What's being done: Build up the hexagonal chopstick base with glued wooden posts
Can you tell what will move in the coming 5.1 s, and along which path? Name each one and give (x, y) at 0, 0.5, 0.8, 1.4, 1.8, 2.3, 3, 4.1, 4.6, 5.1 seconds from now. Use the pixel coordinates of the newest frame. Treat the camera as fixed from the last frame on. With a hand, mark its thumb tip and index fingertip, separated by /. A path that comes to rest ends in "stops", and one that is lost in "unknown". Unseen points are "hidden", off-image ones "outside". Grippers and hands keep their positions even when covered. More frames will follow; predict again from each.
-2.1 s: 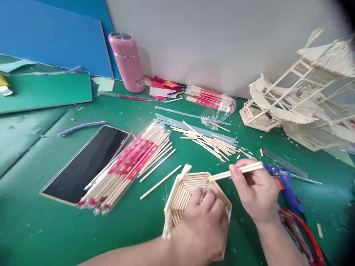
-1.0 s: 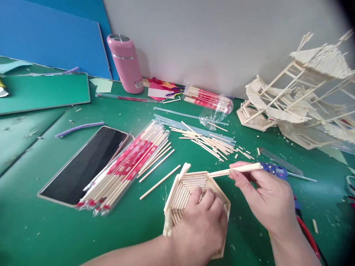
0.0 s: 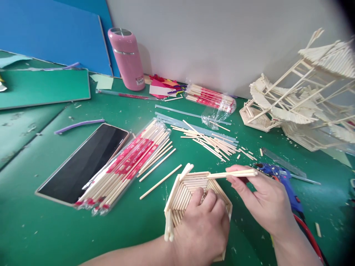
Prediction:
wooden chopstick post: (232, 174) (230, 173) (228, 170) (227, 168) (225, 166) (221, 166) (219, 162) stops
right hand: (232, 178)/(228, 173) (230, 177)/(226, 171) (229, 174)/(226, 172) (228, 171)/(222, 170) (225, 169)/(220, 170) (217, 173)/(210, 174) stops

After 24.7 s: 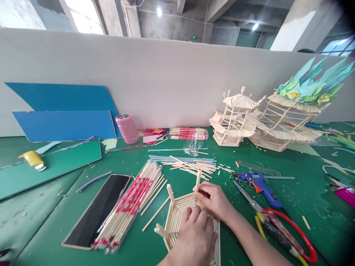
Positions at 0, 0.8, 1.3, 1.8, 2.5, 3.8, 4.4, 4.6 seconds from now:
wooden chopstick post: (198, 182) (198, 182) (198, 182) (198, 182) (198, 182) (196, 174) stops
hexagonal chopstick base: (192, 231) (192, 230) (193, 230) (192, 230) (192, 231) (195, 219) (190, 211) (190, 211)
single bare chopstick: (156, 214) (156, 214) (156, 214) (156, 214) (156, 214) (156, 214) (158, 188) (159, 181)
left hand: (214, 232)/(212, 227) (214, 232)/(212, 226) (214, 232)/(211, 226) (214, 232)/(211, 226) (214, 232)/(212, 226) outside/(194, 258) (159, 191)/(159, 192) (157, 188)/(156, 189)
right hand: (196, 193)/(192, 193) (197, 193)/(192, 193) (197, 193)/(192, 193) (197, 194)/(193, 193) (197, 194)/(193, 193) (212, 199)/(211, 206) (210, 195)/(210, 202) (208, 194)/(208, 201)

